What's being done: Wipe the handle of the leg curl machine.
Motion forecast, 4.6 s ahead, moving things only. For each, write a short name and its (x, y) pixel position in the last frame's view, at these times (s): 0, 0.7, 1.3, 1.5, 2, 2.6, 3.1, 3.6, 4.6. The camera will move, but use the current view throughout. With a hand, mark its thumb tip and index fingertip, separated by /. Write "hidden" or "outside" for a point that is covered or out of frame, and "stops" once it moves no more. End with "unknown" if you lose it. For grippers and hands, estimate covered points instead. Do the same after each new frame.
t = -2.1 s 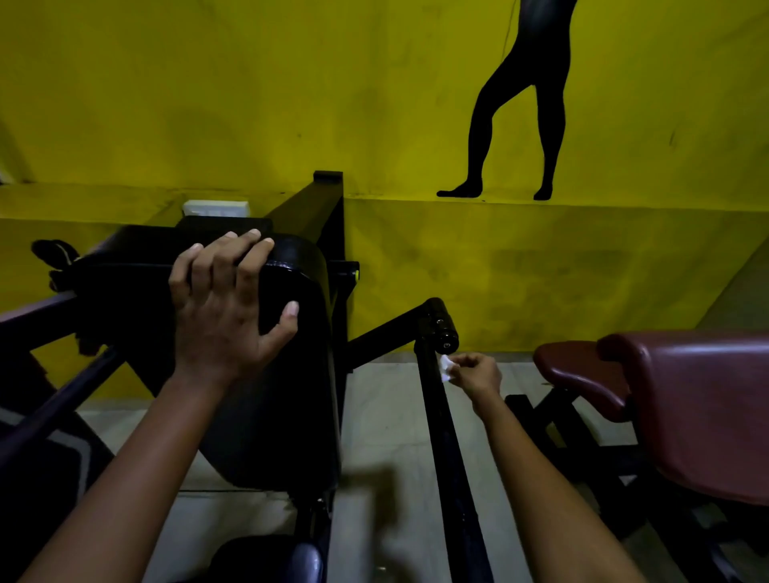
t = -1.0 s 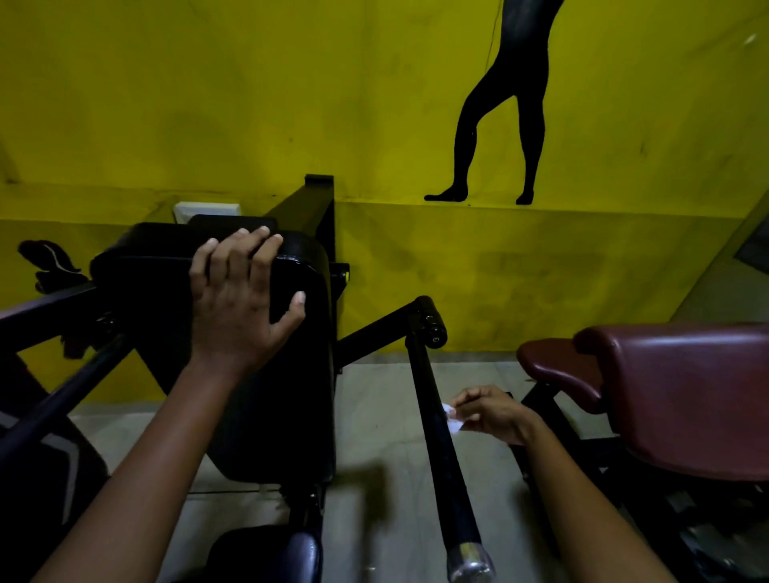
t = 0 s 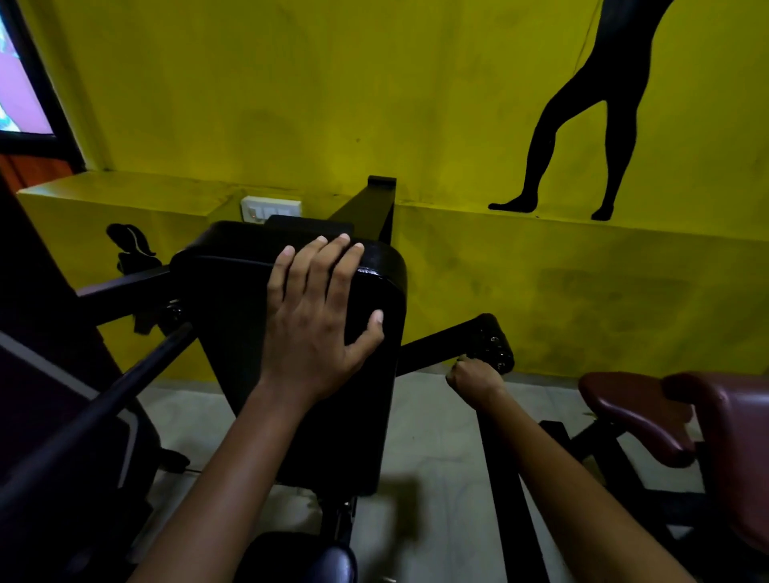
small white wipe: hidden hidden hidden hidden hidden hidden hidden (497, 430) (511, 505)
right hand: (464, 372)/(460, 374) (472, 413)/(469, 417) (464, 370)/(458, 366) (463, 374)/(458, 371) (461, 399)/(454, 399) (465, 419)/(455, 415) (465, 423)/(457, 413) (504, 441)/(496, 429) (536, 525)/(512, 511)

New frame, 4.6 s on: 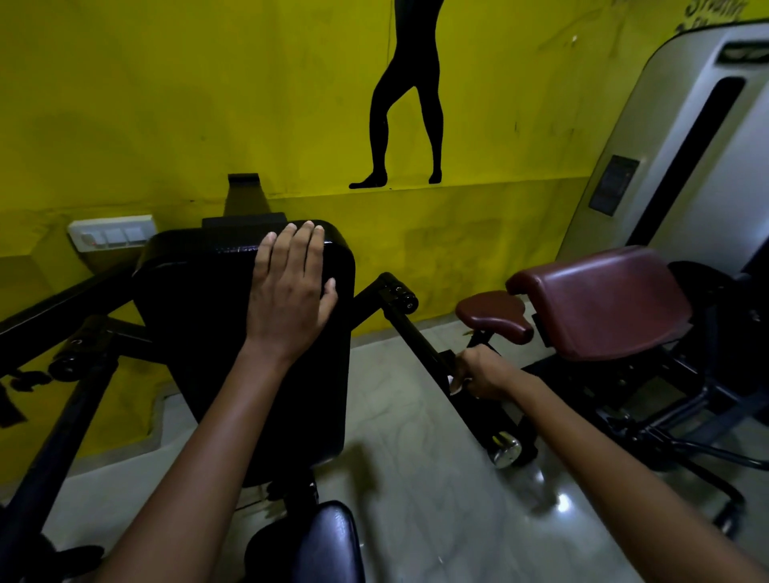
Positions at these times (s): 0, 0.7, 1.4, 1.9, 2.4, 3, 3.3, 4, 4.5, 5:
small white wipe: (453, 383) (484, 420) (439, 376) (451, 392) (468, 412) (486, 417) (455, 352) (455, 371) (483, 401) (517, 434)
left hand: (324, 276)/(307, 227) (323, 284)/(307, 228) (326, 283)/(308, 227) (323, 283)/(307, 227) (325, 283)/(308, 228) (329, 283)/(309, 229) (331, 282)/(310, 227) (336, 282)/(325, 228) (334, 286)/(325, 229) (332, 290)/(325, 230)
right hand: (471, 386)/(454, 387) (506, 422)/(487, 421) (446, 378)/(438, 371) (456, 409)/(459, 411) (478, 435)/(472, 434) (508, 417)/(488, 410) (470, 348)/(460, 341) (469, 381)/(461, 370) (495, 414)/(486, 401) (524, 429)/(513, 421)

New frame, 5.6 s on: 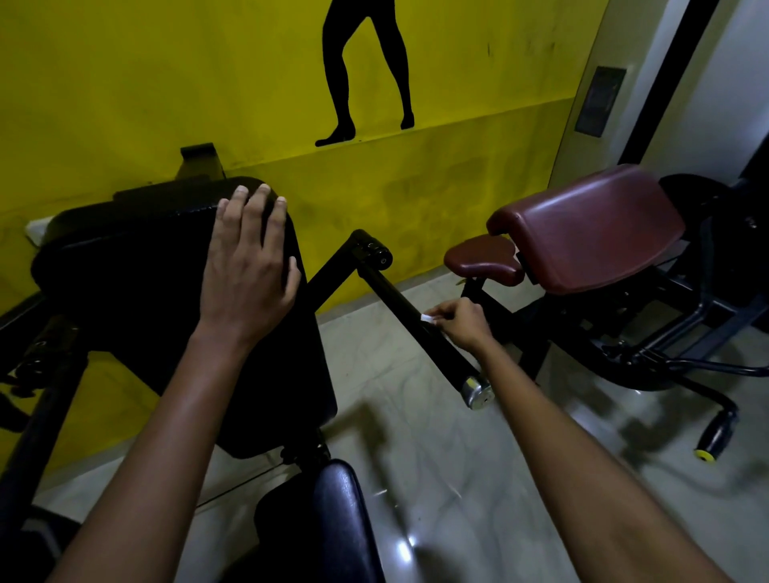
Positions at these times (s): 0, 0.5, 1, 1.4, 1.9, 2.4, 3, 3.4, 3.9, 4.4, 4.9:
small white wipe: (428, 319) (453, 343) (452, 318) (416, 307) (442, 335) (477, 356) hidden hidden hidden (425, 329) (443, 306)
left hand: (288, 257)/(272, 200) (398, 324)/(394, 288) (403, 299)/(402, 283) (391, 295)/(396, 281) (399, 301)/(402, 292) (402, 308)/(405, 291) (396, 296)/(401, 285) (395, 294)/(401, 284) (400, 299)/(403, 285) (407, 312)/(407, 298) (403, 334)/(395, 312)
right hand: (430, 320)/(430, 315) (468, 349)/(454, 340) (453, 312)/(445, 306) (429, 312)/(417, 304) (459, 342)/(444, 334) (478, 344)/(462, 341) (422, 328)/(414, 326) (432, 347)/(425, 335) (457, 376)/(440, 377) (431, 322)/(419, 324) (446, 304)/(446, 305)

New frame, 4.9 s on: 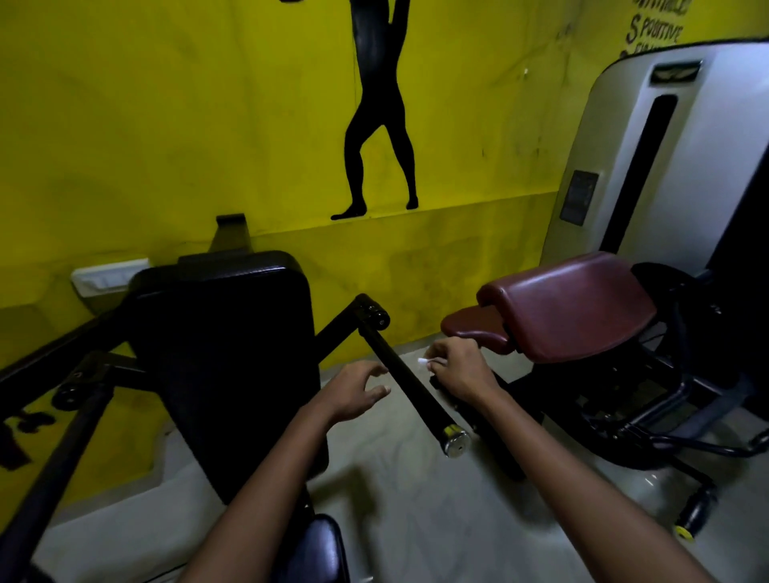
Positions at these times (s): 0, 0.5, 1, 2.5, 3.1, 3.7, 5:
small white wipe: (425, 362) (380, 408) (103, 549) (43, 417) (82, 379) hidden hidden
left hand: (391, 383)/(386, 365) (320, 469)/(309, 440) outside outside (62, 396)/(76, 369) (65, 394)/(83, 369) (73, 421)/(96, 402)
right hand: (428, 360)/(428, 361) (380, 406)/(376, 408) (115, 522)/(105, 526) (49, 405)/(45, 401) (84, 377)/(88, 377) (92, 396)/(90, 397) (47, 445)/(56, 443)

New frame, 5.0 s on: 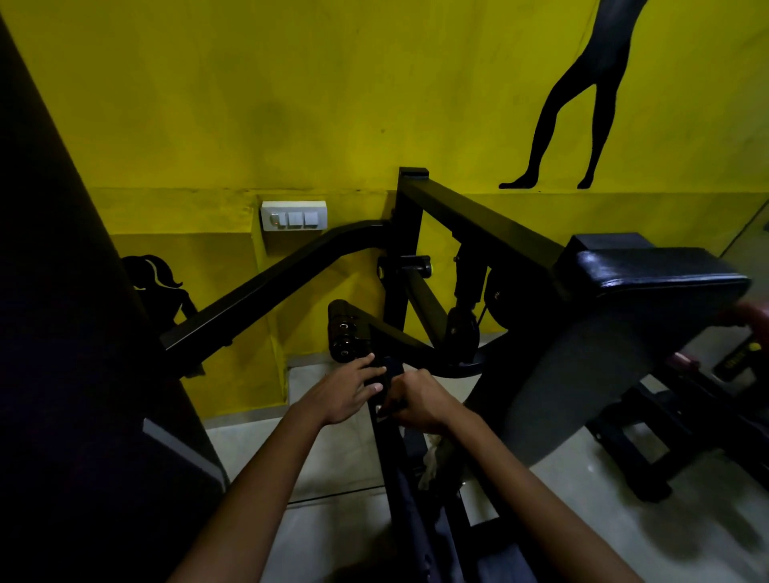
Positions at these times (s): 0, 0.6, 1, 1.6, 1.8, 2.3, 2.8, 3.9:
small white wipe: hidden (396, 478) (408, 521) outside outside (413, 478) (379, 361) (371, 360)
left hand: (380, 382)/(385, 363) (394, 420)/(395, 396) (404, 449)/(402, 418) (411, 477)/(403, 437) (413, 479)/(404, 437) (382, 436)/(379, 400) (359, 352)/(360, 328) (365, 352)/(373, 333)
right hand: (381, 408)/(380, 405) (401, 477)/(397, 471) (416, 523)/(413, 509) outside outside (415, 468)/(418, 461) (388, 359)/(378, 352) (373, 373)/(364, 365)

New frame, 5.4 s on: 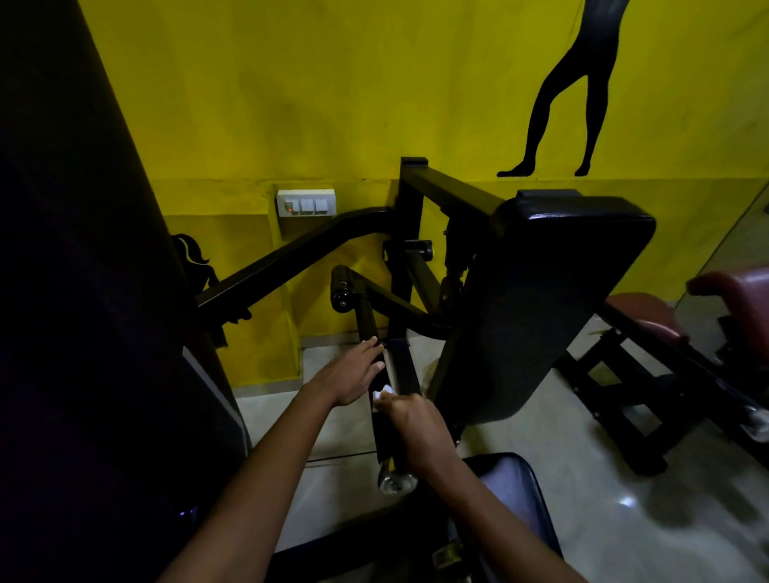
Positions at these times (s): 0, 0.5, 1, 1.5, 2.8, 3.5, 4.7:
small white wipe: (382, 394) (390, 427) (390, 363) (379, 299) (380, 350) (395, 410) (378, 301)
left hand: (381, 362)/(382, 341) (383, 369)/(384, 349) (371, 351)/(369, 331) (363, 315)/(360, 294) (370, 346)/(367, 323) (379, 379)/(375, 353) (362, 310)/(360, 292)
right hand: (375, 406)/(371, 407) (390, 452)/(385, 450) (409, 372)/(391, 352) (384, 298)/(383, 291) (386, 356)/(382, 344) (404, 414)/(396, 399) (383, 299)/(383, 295)

